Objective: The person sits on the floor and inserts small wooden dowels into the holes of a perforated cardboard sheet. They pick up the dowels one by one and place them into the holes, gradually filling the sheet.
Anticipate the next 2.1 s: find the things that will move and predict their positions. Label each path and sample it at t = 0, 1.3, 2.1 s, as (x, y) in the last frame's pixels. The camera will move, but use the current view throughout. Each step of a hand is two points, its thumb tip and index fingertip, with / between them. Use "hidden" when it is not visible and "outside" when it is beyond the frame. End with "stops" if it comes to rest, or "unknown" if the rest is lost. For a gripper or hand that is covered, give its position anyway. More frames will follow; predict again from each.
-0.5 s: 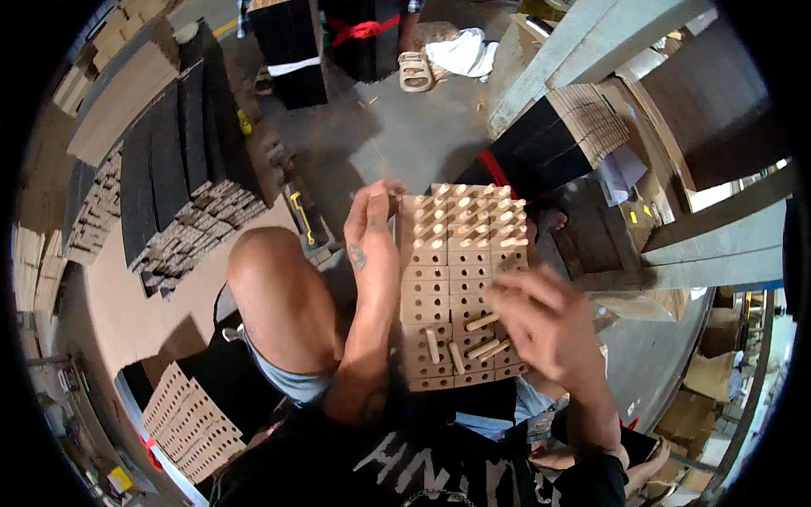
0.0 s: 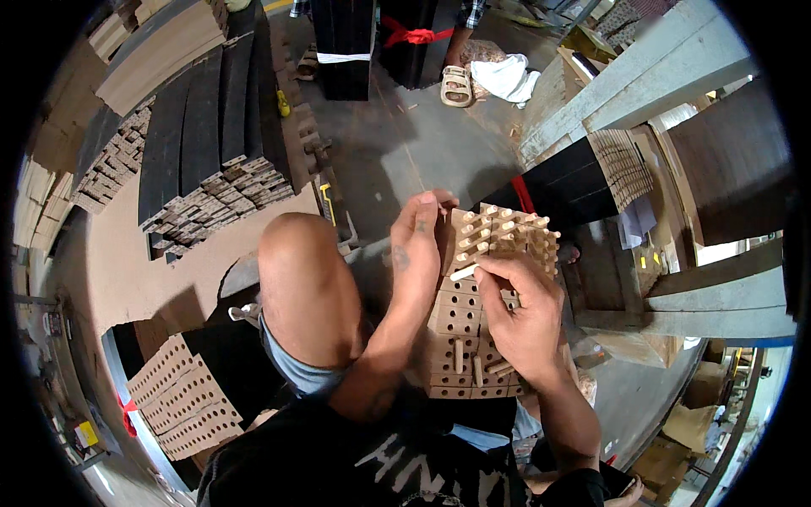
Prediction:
right hand: (486, 282)/(487, 264) (469, 281)/(481, 280) (460, 344)/(474, 311)

